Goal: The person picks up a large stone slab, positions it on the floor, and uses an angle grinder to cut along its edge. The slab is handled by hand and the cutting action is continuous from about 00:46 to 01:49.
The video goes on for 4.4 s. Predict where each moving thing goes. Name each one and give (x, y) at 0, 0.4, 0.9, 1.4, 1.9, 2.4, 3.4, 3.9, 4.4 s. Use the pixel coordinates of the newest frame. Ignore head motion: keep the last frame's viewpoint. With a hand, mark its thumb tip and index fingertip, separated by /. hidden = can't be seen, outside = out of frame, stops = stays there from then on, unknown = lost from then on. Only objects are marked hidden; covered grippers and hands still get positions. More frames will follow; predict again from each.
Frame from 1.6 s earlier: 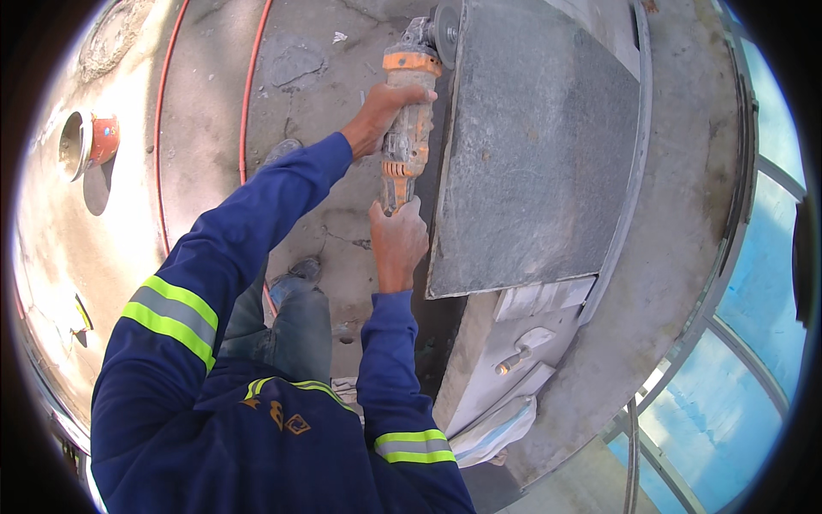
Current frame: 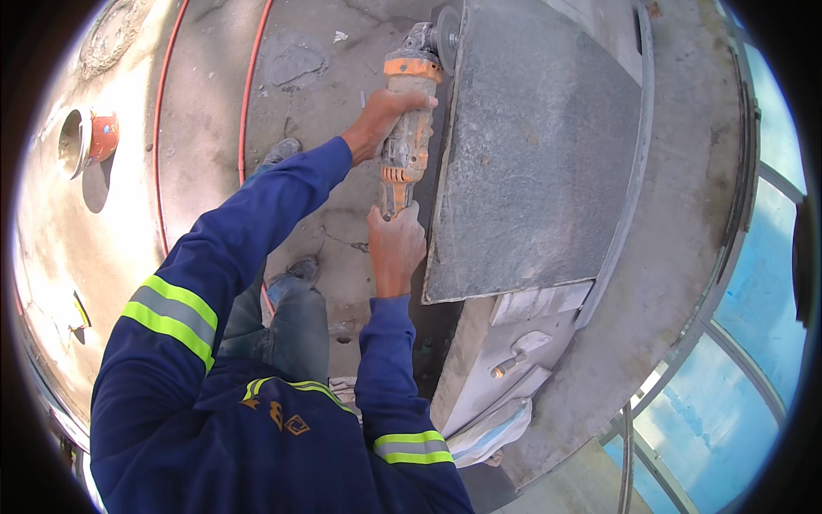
orange and gray angle grinder: (408, 123) (409, 118) (404, 132) (405, 131) (407, 126) (401, 139) (403, 139) (402, 141) (408, 133)
left hand: (431, 105)/(428, 105) (434, 100)/(431, 99) (427, 112)/(424, 110) (430, 112)/(425, 111) (431, 108)/(427, 108) (424, 118)/(422, 116) (425, 118)/(423, 116) (427, 121)/(422, 119) (431, 114)/(427, 113)

